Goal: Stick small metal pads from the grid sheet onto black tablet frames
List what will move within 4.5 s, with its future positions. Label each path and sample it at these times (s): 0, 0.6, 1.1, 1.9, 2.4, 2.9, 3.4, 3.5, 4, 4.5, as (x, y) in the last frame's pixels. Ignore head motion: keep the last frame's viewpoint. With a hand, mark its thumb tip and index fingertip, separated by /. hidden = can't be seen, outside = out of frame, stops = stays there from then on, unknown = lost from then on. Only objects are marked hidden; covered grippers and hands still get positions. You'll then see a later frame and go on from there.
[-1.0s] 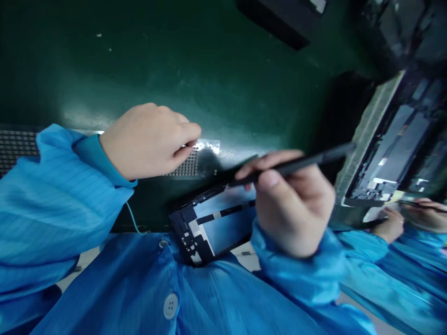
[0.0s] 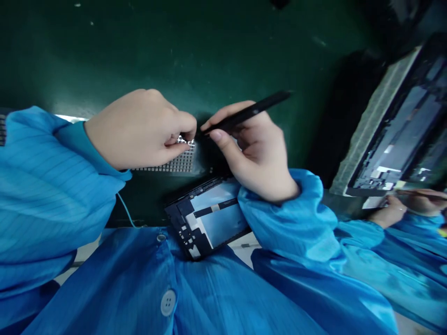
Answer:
black tweezers: (244, 114) (291, 170) (256, 209) (257, 203) (259, 181) (254, 184) (257, 205) (276, 194) (256, 202) (242, 123)
right hand: (210, 139)/(210, 130) (244, 171)/(242, 162) (217, 199)/(222, 191) (220, 198)/(226, 190) (224, 189)/(227, 181) (216, 193)/(216, 186) (222, 197)/(223, 191) (226, 194)/(230, 185) (220, 198)/(221, 190) (205, 141)/(206, 133)

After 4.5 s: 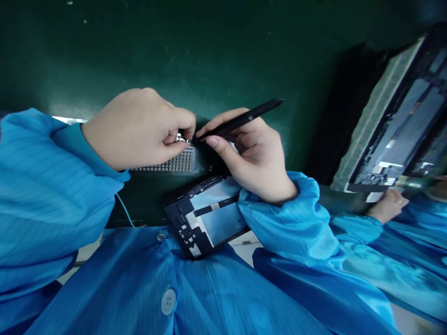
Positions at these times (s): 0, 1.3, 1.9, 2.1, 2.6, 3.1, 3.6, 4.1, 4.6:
black tweezers: (239, 120) (298, 137) (264, 116) (332, 165) (308, 176) (239, 130) (344, 173) (322, 229) (322, 257)
black tablet frame: (220, 205) (220, 205) (220, 205) (220, 205) (220, 205) (220, 205) (220, 205) (231, 197) (233, 198)
clear grid sheet of metal pads: (133, 156) (126, 155) (126, 155) (122, 155) (121, 154) (127, 155) (77, 137) (112, 142) (112, 142)
left hand: (179, 139)/(180, 140) (185, 139)/(179, 139) (179, 142)/(179, 139) (180, 144)/(178, 141) (194, 140)/(176, 137) (177, 142)/(177, 140) (211, 158)/(184, 147) (221, 227)/(199, 178) (221, 226)/(222, 173)
right hand: (202, 140)/(203, 131) (238, 151)/(236, 143) (232, 135)/(228, 134) (291, 152)/(291, 151) (264, 169)/(270, 163) (202, 148)/(199, 139) (322, 170)/(302, 169) (291, 217)/(295, 214) (292, 236)/(284, 237)

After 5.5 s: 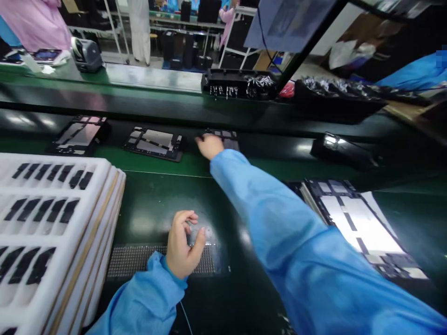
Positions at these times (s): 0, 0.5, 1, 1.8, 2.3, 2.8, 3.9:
black tweezers: (255, 245) (205, 194) (362, 308) (238, 246) (262, 310) (262, 304) (243, 253)
black tablet frame: (230, 189) (218, 152) (218, 152) hidden hidden hidden hidden
black tablet frame: (155, 142) (175, 182) (269, 319) (256, 311) stops
clear grid sheet of metal pads: (159, 261) (159, 261) (159, 261) (153, 242) (159, 241) stops
left hand: (202, 229)/(195, 213) (170, 183)/(171, 180) (250, 288)/(244, 274) (207, 253)/(206, 254) stops

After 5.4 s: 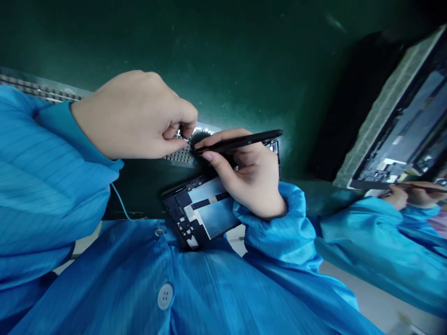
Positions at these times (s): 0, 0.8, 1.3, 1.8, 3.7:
black tweezers: (237, 142) (288, 179) (237, 145) (306, 141) (319, 210)
clear grid sheet of metal pads: (84, 112) (97, 114) (80, 107) (85, 111) (146, 128)
left hand: (176, 131)/(172, 134) (190, 131)/(170, 134) (182, 132)/(175, 137) (182, 134)/(174, 137) unknown
right hand: (200, 153)/(199, 146) (249, 172)/(258, 164) (198, 156)/(199, 148) (270, 145)/(262, 141) (301, 206)/(299, 201)

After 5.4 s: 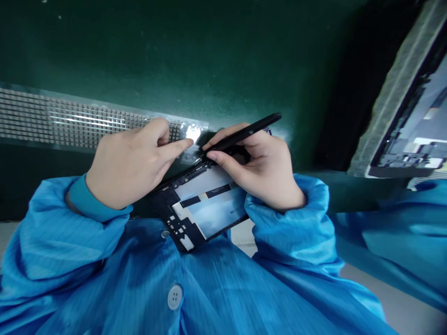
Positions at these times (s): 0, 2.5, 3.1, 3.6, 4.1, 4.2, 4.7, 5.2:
black tweezers: (241, 135) (285, 232) outside (418, 40) outside hidden (302, 57) (222, 62)
black tablet frame: (208, 195) (222, 190) hidden hidden hidden hidden hidden hidden
black tablet frame: hidden hidden hidden hidden outside outside (225, 190) (225, 190)
clear grid sheet of metal pads: (94, 126) (121, 132) (65, 137) (76, 128) (62, 113) (62, 113) (71, 107) (74, 110)
left hand: (179, 149)/(182, 145) (193, 204)/(163, 171) (167, 171)/(163, 156) (144, 147)/(149, 146) outside (261, 26)/(243, 27) (172, 109)/(174, 114) (169, 122)/(170, 122)
right hand: (205, 154)/(205, 147) (307, 232)/(289, 236) unknown

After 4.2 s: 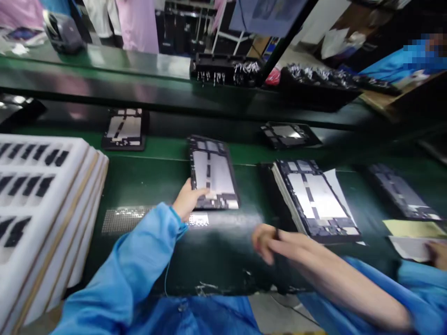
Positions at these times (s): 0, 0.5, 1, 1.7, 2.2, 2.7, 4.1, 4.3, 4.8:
black tweezers: (277, 236) (226, 203) (208, 197) (235, 256) (233, 232) (209, 202) (210, 204) (210, 203) (256, 224)
black tablet frame: (212, 173) (228, 262) stops
left hand: (219, 186)/(215, 181) (190, 211)/(191, 213) (188, 217)/(188, 216) (190, 213)/(186, 216) (188, 214)/(188, 215) (190, 215)/(190, 214) stops
right hand: (258, 229)/(263, 253) (213, 215)/(212, 209) (195, 209)/(196, 205) (221, 264)/(219, 251) (211, 240)/(208, 230) (194, 213)/(198, 208) (195, 216)/(199, 210) (194, 216)/(199, 210) (238, 223)/(240, 219)

